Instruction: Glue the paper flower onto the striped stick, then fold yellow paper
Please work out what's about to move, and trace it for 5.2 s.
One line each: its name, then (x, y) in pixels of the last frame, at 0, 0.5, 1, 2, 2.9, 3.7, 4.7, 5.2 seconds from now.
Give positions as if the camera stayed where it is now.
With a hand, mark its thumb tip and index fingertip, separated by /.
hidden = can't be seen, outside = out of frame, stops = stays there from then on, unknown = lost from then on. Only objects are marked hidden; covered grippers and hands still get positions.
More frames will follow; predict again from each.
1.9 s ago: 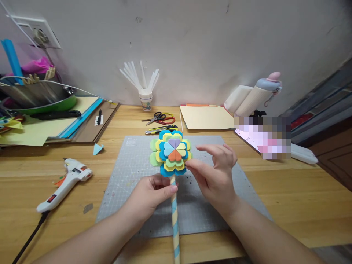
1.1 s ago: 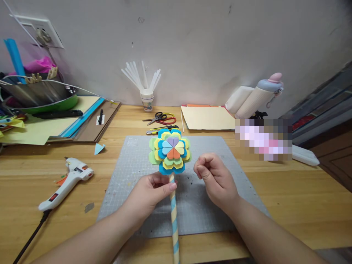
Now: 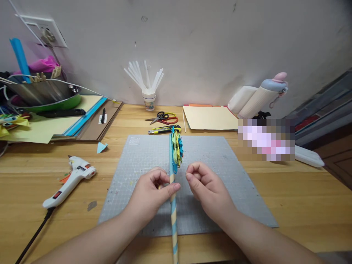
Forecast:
paper flower on striped stick: (172, 175) (174, 177) (175, 179) (173, 176) (176, 179) (163, 166) (166, 176) (171, 158)
left hand: (179, 185)/(167, 187) (182, 186)/(169, 189) (183, 189)/(170, 192) (181, 182)/(169, 187) (183, 189)/(171, 193) (166, 166)/(168, 170) (128, 149)/(124, 140) (123, 151)/(121, 145)
right hand: (188, 172)/(189, 177) (186, 175)/(188, 178) (187, 174)/(187, 176) (186, 175)/(184, 172) (186, 173)/(187, 178) (177, 188)/(182, 198) (192, 215)/(190, 212) (197, 164)/(196, 163)

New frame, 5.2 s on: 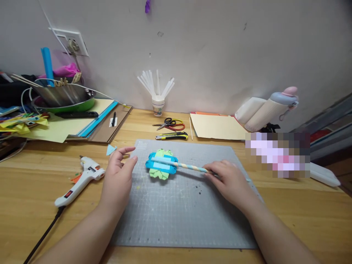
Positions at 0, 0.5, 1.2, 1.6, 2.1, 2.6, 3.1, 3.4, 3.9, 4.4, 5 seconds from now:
paper flower on striped stick: (179, 165) (175, 157) (176, 156) (188, 154) stops
tan paper sheet: (218, 126) (218, 126) (218, 126) (218, 126) (218, 126) (220, 122) (240, 105) (235, 105) (221, 113) stops
left hand: (135, 155)/(133, 149) (147, 160)/(143, 153) (147, 160)/(143, 153) (147, 160)/(145, 154) (146, 160)/(142, 155) (149, 161)/(146, 157) (195, 162)/(200, 148) (201, 133)/(199, 128) (201, 131)/(201, 126) stops
right hand: (205, 174)/(203, 172) (198, 168)/(195, 165) (203, 167)/(202, 163) (206, 163)/(203, 157) (211, 135)/(212, 130) (211, 131)/(211, 127) (238, 121)/(235, 115) (236, 123)/(250, 108) (220, 126)/(215, 120) stops

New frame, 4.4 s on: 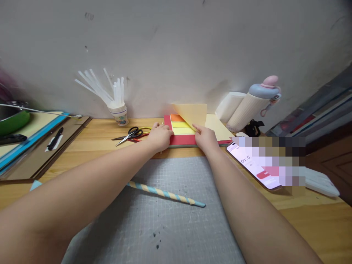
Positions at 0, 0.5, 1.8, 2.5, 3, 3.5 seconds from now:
yellow paper sheet: (183, 131) (183, 131) (183, 131) (183, 123) (143, 116) hidden
tan paper sheet: (195, 116) (195, 116) (197, 109) (194, 115) (195, 121) (194, 132)
left hand: (173, 140)/(171, 135) (175, 141)/(173, 137) (178, 112)/(174, 112) (179, 112)/(176, 112) (115, 114)/(119, 110) unknown
right hand: (197, 132)/(193, 125) (198, 134)/(193, 125) (200, 128)/(195, 119) (196, 132)/(189, 125) (192, 137)/(186, 134) (182, 145)/(181, 144)

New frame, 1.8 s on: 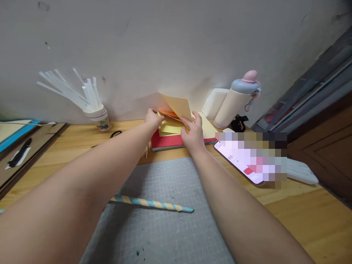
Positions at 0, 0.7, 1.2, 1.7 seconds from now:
yellow paper sheet: (172, 128) (166, 124) (110, 122) hidden
tan paper sheet: (180, 109) (179, 115) (180, 122) (178, 134)
left hand: (163, 113)/(160, 113) (164, 113)/(161, 114) (80, 122)/(89, 117) unknown
right hand: (185, 128)/(180, 119) (182, 133)/(176, 126) (179, 138)/(172, 136) (166, 148)/(166, 147)

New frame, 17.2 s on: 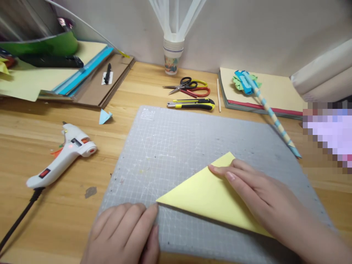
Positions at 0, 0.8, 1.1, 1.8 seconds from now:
left hand: (152, 227)/(158, 207) (167, 231)/(177, 202) (160, 226)/(170, 202) (153, 234)/(163, 203)
right hand: (228, 177)/(211, 170) (230, 176)/(211, 175) (230, 175)/(210, 174) (229, 174)/(212, 178)

